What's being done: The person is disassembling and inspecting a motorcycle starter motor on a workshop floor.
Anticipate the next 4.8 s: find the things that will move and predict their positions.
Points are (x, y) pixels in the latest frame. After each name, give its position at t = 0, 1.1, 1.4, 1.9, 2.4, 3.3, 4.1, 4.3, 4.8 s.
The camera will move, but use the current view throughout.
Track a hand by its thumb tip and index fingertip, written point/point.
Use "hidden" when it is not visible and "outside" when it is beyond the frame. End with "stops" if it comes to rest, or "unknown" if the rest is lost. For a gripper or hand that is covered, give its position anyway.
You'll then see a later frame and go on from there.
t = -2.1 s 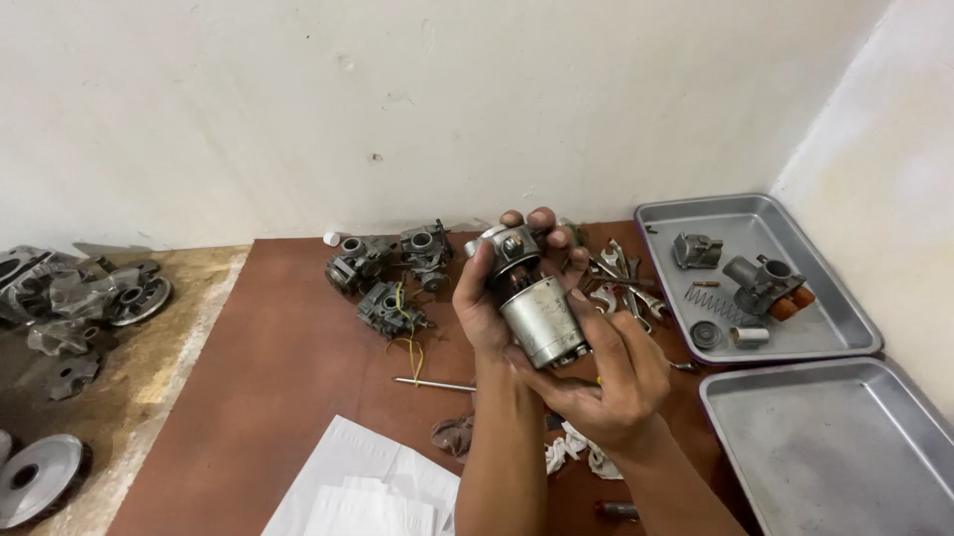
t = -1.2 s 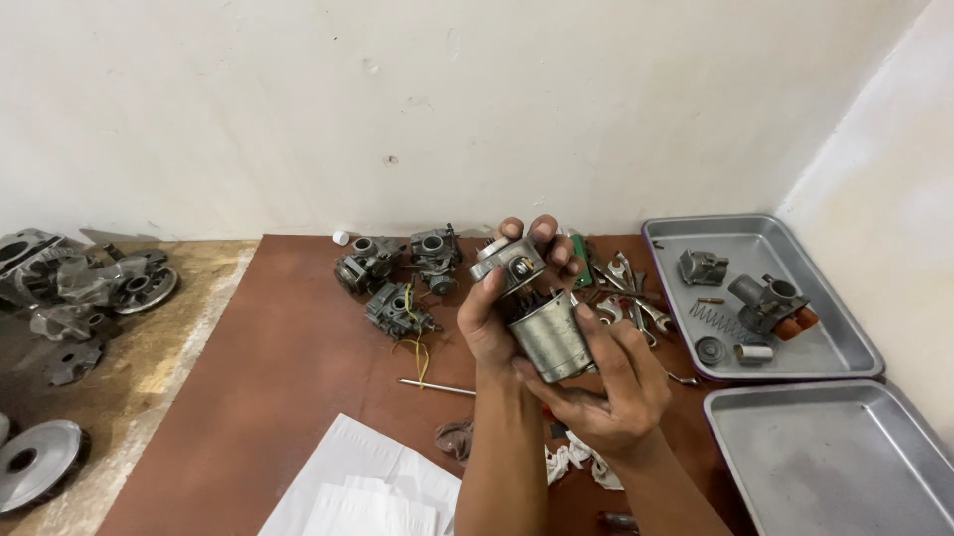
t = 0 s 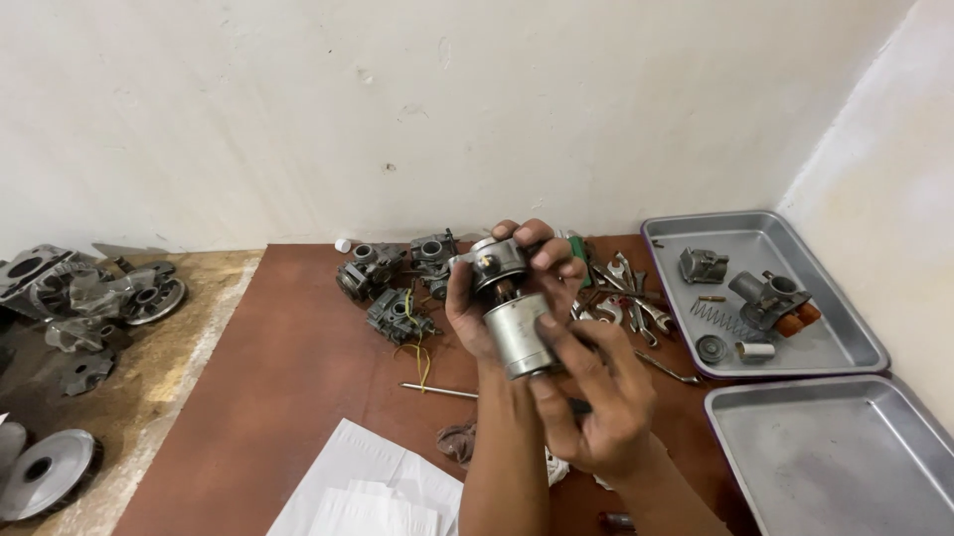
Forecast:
silver cylindrical starter motor: (513, 307) (521, 305) (523, 305) (542, 303) (546, 303) (550, 304) (523, 311) stops
left hand: (453, 267)/(498, 237) (530, 301)/(485, 246) (557, 309)/(504, 244) (588, 311)/(532, 245) (574, 298)/(526, 240) (595, 309)/(537, 247) (491, 270)/(488, 240) (487, 274)/(482, 239) (493, 296)/(482, 242)
right hand: (540, 371)/(550, 321) (558, 368)/(578, 295) (564, 372)/(573, 308) (570, 379)/(572, 318) (579, 374)/(612, 285) (585, 376)/(600, 286) (520, 376)/(566, 309) (518, 375)/(566, 320) (533, 374)/(564, 318)

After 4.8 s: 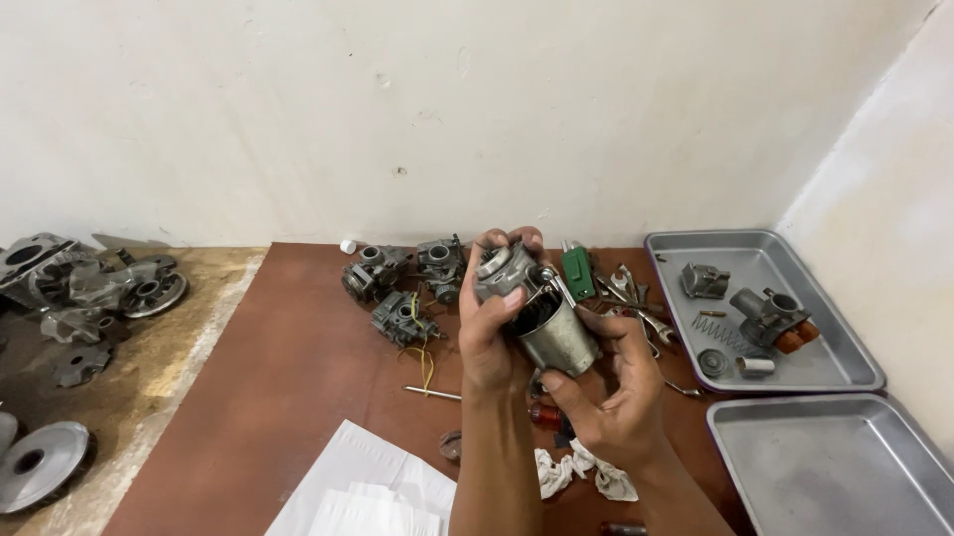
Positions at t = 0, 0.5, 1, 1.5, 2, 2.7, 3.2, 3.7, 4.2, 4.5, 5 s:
left hand: (516, 296)/(504, 243) (513, 276)/(507, 239) (476, 274)/(507, 238) (474, 273)/(508, 239) (460, 265)/(496, 245) (461, 270)/(500, 247) (466, 272)/(506, 246) (474, 267)/(512, 244) stops
right hand: (548, 375)/(579, 321) (546, 368)/(585, 315) (562, 360)/(582, 306) (557, 364)/(579, 304) (518, 383)/(556, 294) (516, 402)/(554, 299) (533, 384)/(567, 321) (531, 388)/(567, 312) (528, 393)/(570, 292) (541, 358)/(571, 294) (535, 357)/(576, 290)

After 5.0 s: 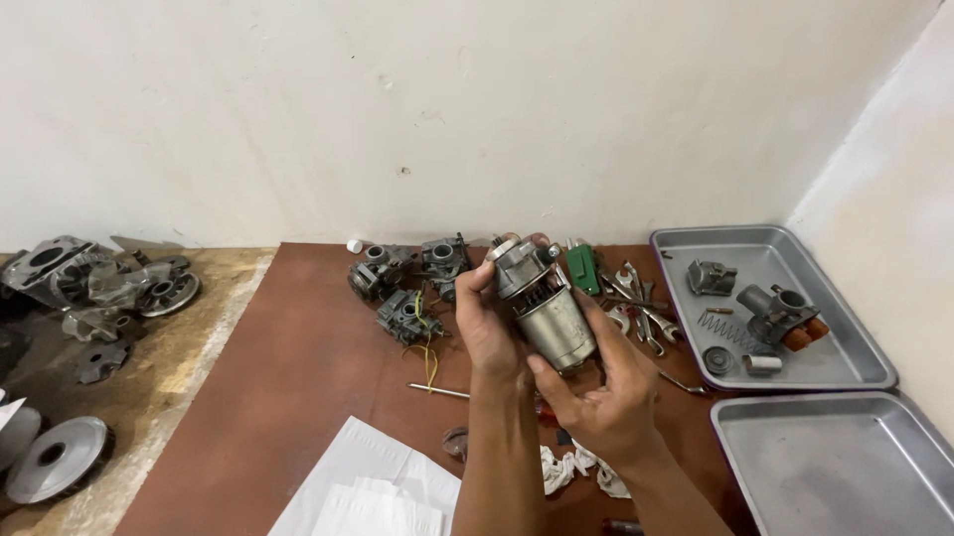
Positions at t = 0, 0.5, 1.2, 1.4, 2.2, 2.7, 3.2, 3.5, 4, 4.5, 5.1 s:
silver cylindrical starter motor: (543, 304) (549, 307) (552, 320) (561, 314) (573, 303) (576, 302) (597, 293) (619, 288) (590, 286) (581, 288) (582, 293)
left hand: (482, 266)/(516, 239) (491, 269)/(532, 245) (493, 295)/(527, 258) (502, 285)/(533, 246) (512, 264)/(548, 248) (514, 266)/(557, 247) (514, 267)/(580, 236) (583, 286)/(597, 237) (565, 277)/(576, 241) (562, 283)/(568, 241) (533, 281)/(565, 241)
right hand: (535, 356)/(576, 289) (537, 354)/(589, 296) (544, 371)/(597, 308) (551, 362)/(596, 300) (584, 345)/(598, 301) (585, 344)/(601, 304) (618, 333)/(616, 301) (650, 318)/(627, 294) (639, 340)/(615, 285) (603, 358)/(610, 294) (602, 368)/(610, 292)

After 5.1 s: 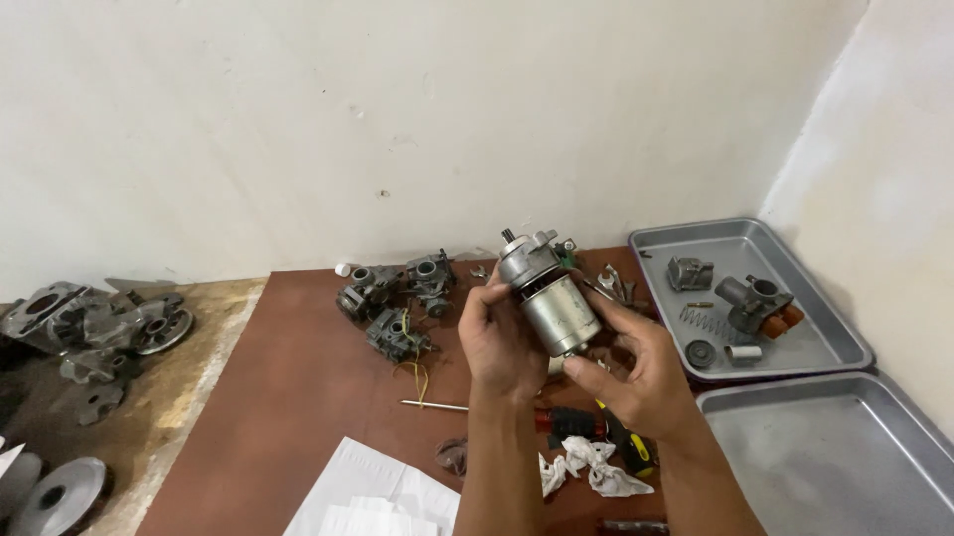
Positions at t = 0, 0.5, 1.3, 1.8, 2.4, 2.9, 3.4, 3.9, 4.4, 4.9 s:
silver cylindrical starter motor: (547, 295) (556, 292) (559, 290) (575, 285) (579, 288) (574, 281) (566, 281) (553, 282) (499, 276) (501, 277)
left hand: (499, 287)/(528, 245) (502, 264)/(538, 246) (513, 266)/(539, 239) (529, 260)/(564, 244) (538, 267)/(565, 233) (528, 261)/(562, 226) (521, 262)/(564, 253) (510, 261)/(557, 242) (452, 272)/(493, 252) (459, 275)/(468, 245)
right hand: (570, 366)/(575, 291) (553, 345)/(569, 289) (554, 339)/(569, 297) (564, 323)/(583, 283) (565, 331)/(589, 278) (556, 323)/(601, 267) (550, 333)/(589, 265) (537, 353)/(599, 287) (535, 330)/(546, 312) (544, 325)/(555, 317)

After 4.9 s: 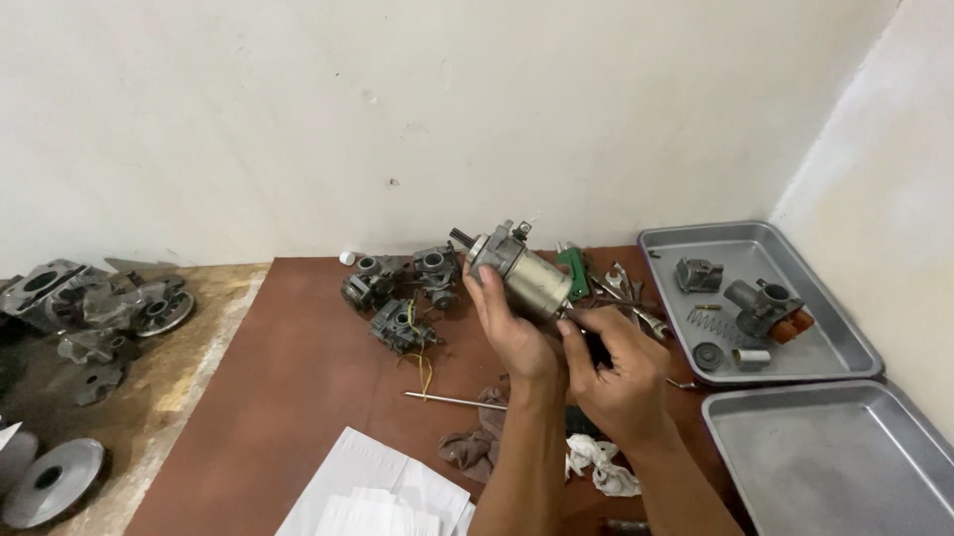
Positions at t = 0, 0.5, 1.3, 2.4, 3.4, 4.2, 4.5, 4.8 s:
silver cylindrical starter motor: (523, 274) (529, 277) (533, 278) stops
left hand: (480, 271)/(489, 240) (487, 271)/(489, 239) (492, 277)/(501, 243) (510, 274)/(494, 235) (501, 269)/(497, 241) (502, 269)/(509, 240) stops
right hand: (566, 325)/(578, 317) (571, 332)/(582, 320) (569, 328)/(579, 319) (575, 334)/(575, 329) (576, 329)/(598, 329) (576, 330)/(587, 326) stops

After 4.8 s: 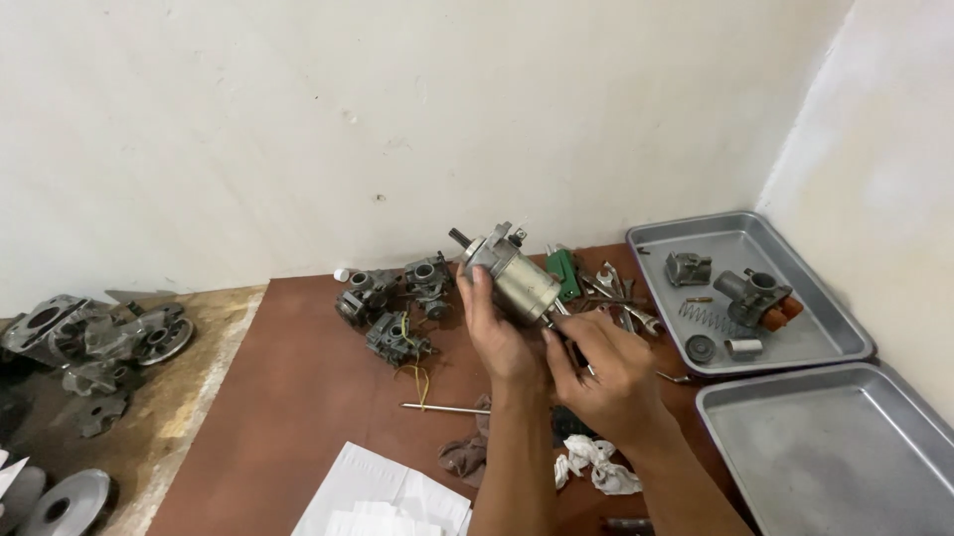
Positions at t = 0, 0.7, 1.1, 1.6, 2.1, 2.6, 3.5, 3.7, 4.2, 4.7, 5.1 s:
silver cylindrical starter motor: (514, 277) (525, 278) (525, 278) (524, 277) (512, 277) (507, 281) (511, 280) (510, 281) (527, 288) (569, 296) (594, 325)
left hand: (475, 270)/(485, 246) (490, 264)/(485, 239) (489, 266)/(484, 238) (490, 267)/(482, 237) (476, 276)/(467, 244) (470, 281)/(465, 249) (469, 281)/(462, 247) (469, 280)/(464, 247) (486, 273)/(494, 233) (500, 254)/(551, 224) (512, 259)/(592, 244)
right hand: (553, 332)/(562, 323) (556, 333)/(565, 324) (553, 328)/(577, 319) (552, 329)/(564, 322) (552, 324)/(561, 320) (550, 326)/(560, 322) (553, 330)/(563, 319) (556, 328)/(561, 318) (594, 321)/(597, 296) (643, 328)/(653, 290) (633, 322)/(642, 254)

